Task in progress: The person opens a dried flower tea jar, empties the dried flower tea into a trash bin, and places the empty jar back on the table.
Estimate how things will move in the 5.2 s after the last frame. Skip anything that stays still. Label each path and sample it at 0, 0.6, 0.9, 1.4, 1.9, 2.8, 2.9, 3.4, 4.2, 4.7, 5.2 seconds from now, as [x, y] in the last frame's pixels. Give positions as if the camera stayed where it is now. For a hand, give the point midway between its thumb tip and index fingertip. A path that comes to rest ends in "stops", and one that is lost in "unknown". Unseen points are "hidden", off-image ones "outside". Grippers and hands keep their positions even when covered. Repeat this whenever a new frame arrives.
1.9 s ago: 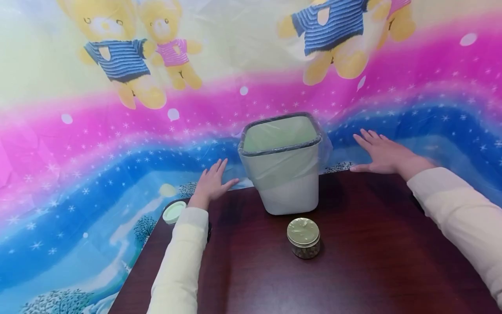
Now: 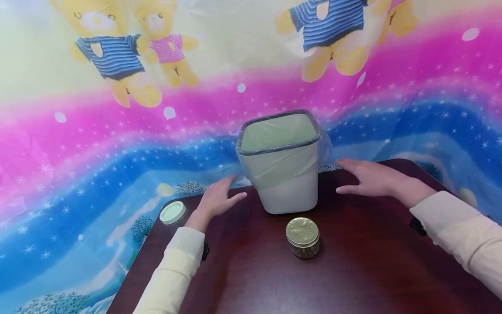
left hand: [244, 184] [254, 190] [259, 195] [270, 211] [285, 232] [304, 242] [304, 242] [307, 239] [305, 241] [302, 239] [301, 238]
right hand: [340, 175] [332, 193] [328, 200] [322, 207] [311, 217] [306, 234] [306, 236] [306, 237] [305, 235] stops

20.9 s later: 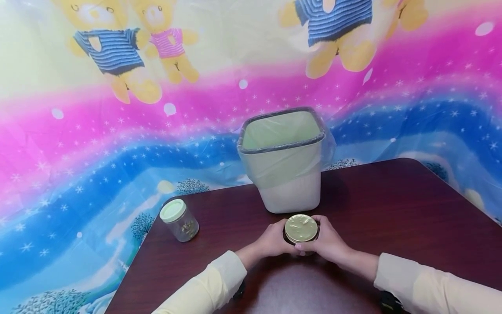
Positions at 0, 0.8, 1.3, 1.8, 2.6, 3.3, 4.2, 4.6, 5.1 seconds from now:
gold jar lid: [300, 228] [301, 228] [301, 228] [300, 227] [301, 227] [304, 220] [327, 206] [331, 210] [330, 217]
right hand: [307, 233] [308, 231] [309, 230] [306, 232] [304, 231] [307, 223] [331, 208] [335, 212] [335, 220]

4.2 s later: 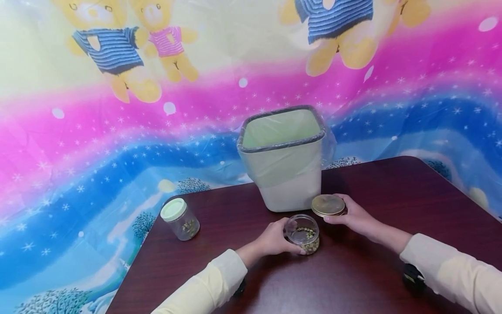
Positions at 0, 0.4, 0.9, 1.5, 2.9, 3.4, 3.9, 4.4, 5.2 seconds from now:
gold jar lid: [328, 205] [331, 209] [331, 216] [330, 220] stops
right hand: [332, 207] [335, 211] [335, 219] [336, 225] [335, 228] [335, 212] [336, 176] [340, 134] [325, 118]

